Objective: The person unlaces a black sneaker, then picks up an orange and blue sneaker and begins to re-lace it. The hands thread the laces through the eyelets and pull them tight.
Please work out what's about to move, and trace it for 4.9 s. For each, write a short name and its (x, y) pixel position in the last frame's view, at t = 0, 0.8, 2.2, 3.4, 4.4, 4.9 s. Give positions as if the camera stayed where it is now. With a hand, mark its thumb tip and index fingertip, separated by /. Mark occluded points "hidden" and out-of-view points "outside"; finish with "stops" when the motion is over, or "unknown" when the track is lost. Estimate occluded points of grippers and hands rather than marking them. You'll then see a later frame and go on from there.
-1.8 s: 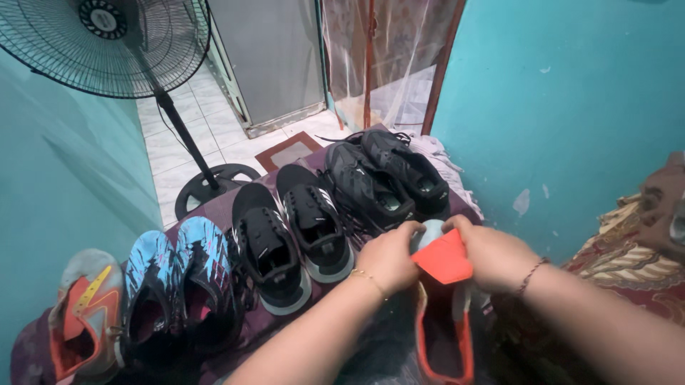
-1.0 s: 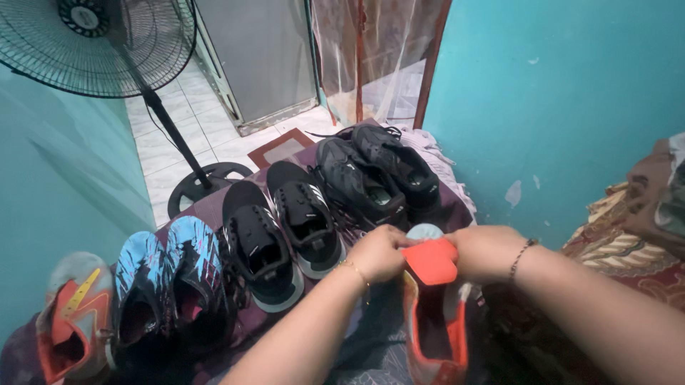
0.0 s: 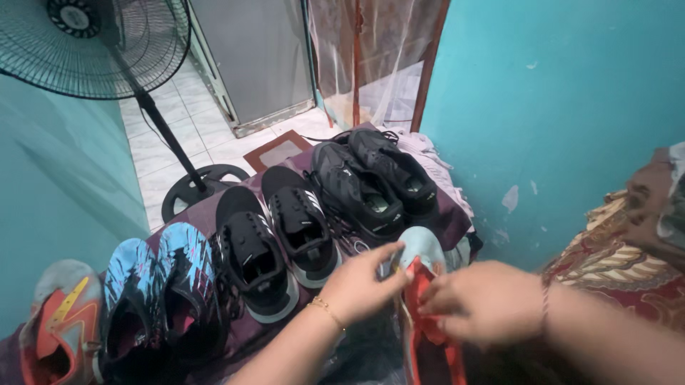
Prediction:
pale blue shoelace: (359, 248) (417, 245) (430, 252) (424, 255) (426, 253) (420, 262)
left hand: (405, 275)/(399, 240) (405, 242)/(412, 199) (428, 269)/(419, 261) (420, 269)/(415, 264) (422, 267)/(414, 262) (404, 260)/(399, 260)
right hand: (440, 321)/(420, 308) (425, 242)/(429, 247) (439, 244)/(437, 227) (432, 253)/(443, 240) (433, 256)/(428, 229) (458, 256)/(450, 246)

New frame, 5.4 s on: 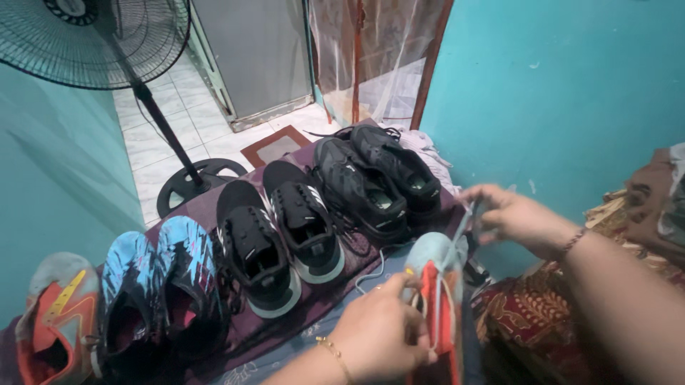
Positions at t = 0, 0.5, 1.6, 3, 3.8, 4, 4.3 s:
orange and pale blue sneaker: (439, 312) (453, 320) (425, 324) (444, 320) (434, 315) (432, 310) (434, 316)
pale blue shoelace: (441, 273) (444, 319) (502, 307) (495, 228) (432, 275) (438, 303) (434, 319)
left hand: (428, 359)/(417, 347) outside/(385, 377) (473, 322)/(468, 323) (443, 253)/(446, 232) (421, 279)/(425, 248) (415, 279)/(422, 252) (417, 284)/(425, 253)
right hand: (477, 220)/(455, 211) (467, 240)/(462, 230) (421, 211)/(401, 213) (487, 257)/(475, 273) (436, 300)/(436, 294) outside/(474, 382) (441, 302)/(445, 302)

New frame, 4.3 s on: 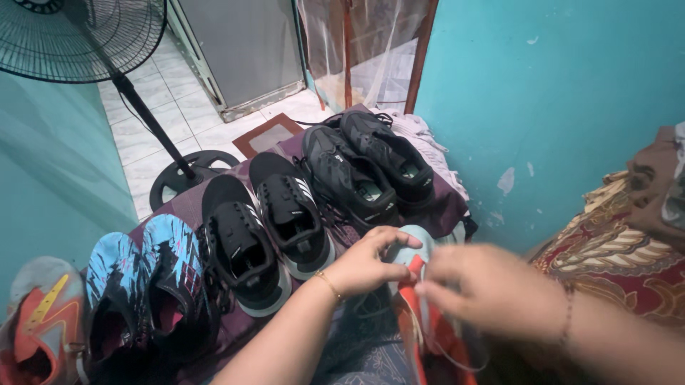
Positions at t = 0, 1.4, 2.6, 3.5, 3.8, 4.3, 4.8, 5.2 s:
orange and pale blue sneaker: (426, 310) (426, 302) (422, 298) (424, 300) (423, 301) (426, 304) (415, 298) (412, 309)
pale blue shoelace: (425, 315) (421, 291) (416, 287) (419, 287) (435, 272) (433, 267) (435, 221) (429, 222)
left hand: (408, 279)/(416, 247) (408, 264)/(411, 234) (406, 264)/(412, 232) (406, 267)/(412, 232) (404, 265)/(409, 233) (417, 286)/(423, 264) (437, 374)/(412, 356) (409, 247)/(410, 217)
right hand: (431, 298)/(436, 298) (441, 253)/(428, 240) (440, 243)/(432, 227) (433, 251)/(432, 238) (438, 238)/(441, 241) (435, 219)/(432, 221) (473, 178)/(473, 175) (474, 184)/(464, 177)

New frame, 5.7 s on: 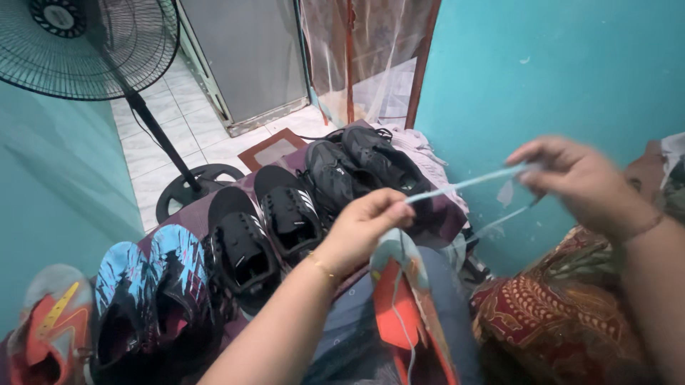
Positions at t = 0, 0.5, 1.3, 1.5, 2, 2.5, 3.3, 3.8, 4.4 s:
orange and pale blue sneaker: (409, 310) (409, 310) (409, 310) (423, 309) (423, 305) (423, 301) (416, 305) (422, 310) (423, 311)
pale blue shoelace: (466, 184) (465, 246) (487, 196) (509, 217) (416, 291) (416, 291) (419, 307) (421, 307) (423, 312)
left hand: (402, 208)/(409, 211) (461, 223)/(464, 203) (378, 246)/(386, 241) (399, 300)/(393, 277) (428, 325)/(388, 248) (406, 314)/(405, 255) (400, 248)/(398, 240) (386, 254)/(390, 249) (397, 256)/(389, 256)
right hand: (521, 177)/(511, 167) (469, 224)/(456, 210) (659, 123)/(635, 103) (642, 102)/(614, 112) (446, 335)/(420, 283) (435, 336)/(444, 331) (416, 238)/(413, 224) (416, 276)/(423, 260) (421, 280)/(415, 271)

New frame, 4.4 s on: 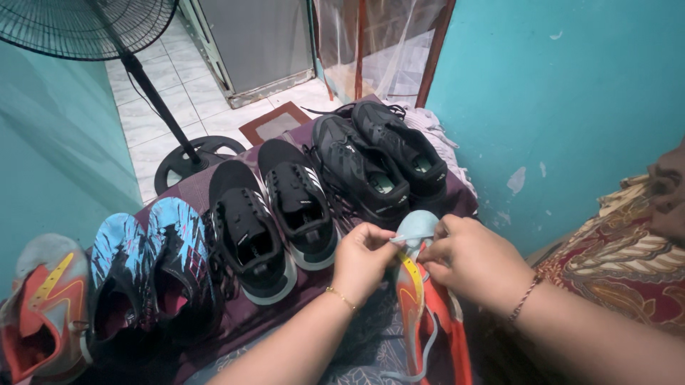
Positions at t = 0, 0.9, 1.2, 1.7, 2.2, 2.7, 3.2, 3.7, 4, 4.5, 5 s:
pale blue shoelace: (426, 299) (426, 302) (425, 313) (427, 302) (430, 300) (432, 298) (430, 306) (424, 301) (425, 300) (419, 299) (417, 300)
left hand: (402, 241)/(393, 240) (409, 241)/(413, 238) (418, 256)/(403, 228) (415, 258)/(402, 197) (413, 250)/(392, 203) (416, 260)/(403, 212) (424, 259)/(414, 194) (411, 259)/(398, 207) (420, 244)/(409, 239) (428, 254)/(408, 242) (408, 248)/(402, 245)
right hand: (427, 267)/(420, 257) (424, 267)/(417, 254) (423, 261)/(426, 244) (438, 268)/(416, 250) (438, 269)/(421, 247) (439, 274)/(433, 260) (433, 266)/(429, 257) (429, 269)/(428, 250) (431, 275)/(436, 263) (432, 263)/(433, 245) (428, 265)/(428, 246)

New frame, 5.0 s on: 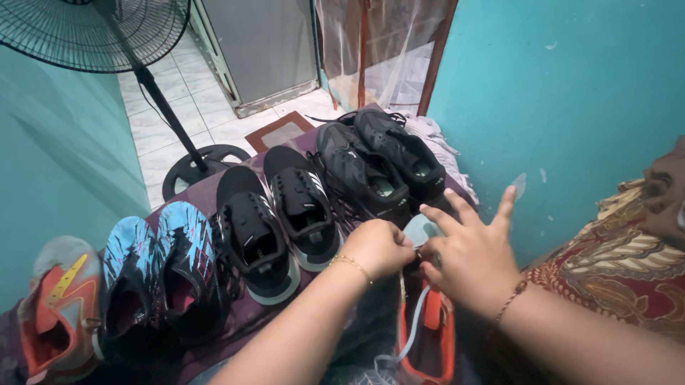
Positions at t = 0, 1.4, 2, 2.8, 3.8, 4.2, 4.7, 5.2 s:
orange and pale blue sneaker: (426, 299) (433, 297) (422, 305) (445, 314) (451, 309) (428, 304) (433, 307) (423, 313)
pale blue shoelace: (418, 305) (447, 317) (407, 286) (448, 276) (451, 320) (440, 321) (446, 325) (408, 331)
left hand: (409, 254)/(403, 251) (407, 361)/(407, 352) (411, 356)/(419, 354) (413, 282)/(411, 279) (441, 382)/(428, 371) (428, 381)/(419, 363) outside (415, 256)/(385, 236)
right hand: (428, 270)/(429, 251) (441, 232)/(459, 212) (392, 240)/(425, 247) (479, 249)/(495, 250) (455, 300)/(468, 299) (447, 331)/(449, 313) (456, 348)/(469, 347) (424, 298)/(449, 250)

